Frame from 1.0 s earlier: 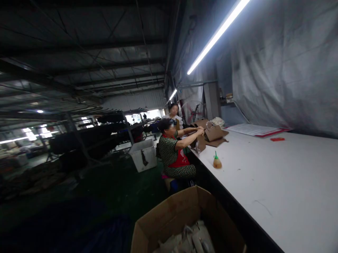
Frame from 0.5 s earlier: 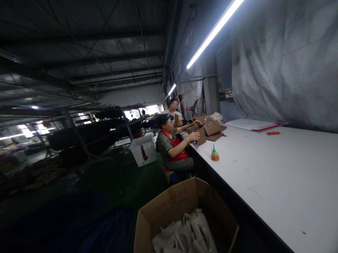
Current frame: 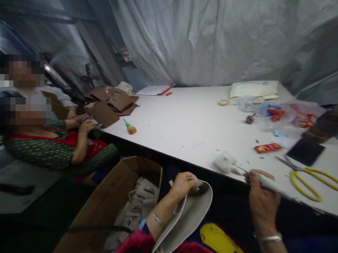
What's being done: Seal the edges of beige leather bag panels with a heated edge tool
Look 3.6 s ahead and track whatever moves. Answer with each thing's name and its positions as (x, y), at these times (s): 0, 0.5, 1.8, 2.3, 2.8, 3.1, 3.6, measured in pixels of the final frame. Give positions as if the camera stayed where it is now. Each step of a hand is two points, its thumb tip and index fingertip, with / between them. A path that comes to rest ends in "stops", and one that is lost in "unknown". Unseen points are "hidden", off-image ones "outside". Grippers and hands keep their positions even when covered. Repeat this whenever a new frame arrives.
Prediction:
beige leather bag: (187, 215) (187, 213) (189, 218) stops
white heated edge tool: (267, 183) (251, 176) (229, 182) (224, 178) (228, 200) (229, 205) (221, 203)
left hand: (198, 182)/(198, 181) (196, 182)/(196, 180) (200, 188)/(201, 186) stops
right hand: (256, 173)/(254, 173) (235, 168)/(237, 167) (212, 179)/(212, 183) (208, 178)/(209, 182) (209, 194)/(207, 194) (210, 197)/(207, 197) (209, 190)/(208, 184)

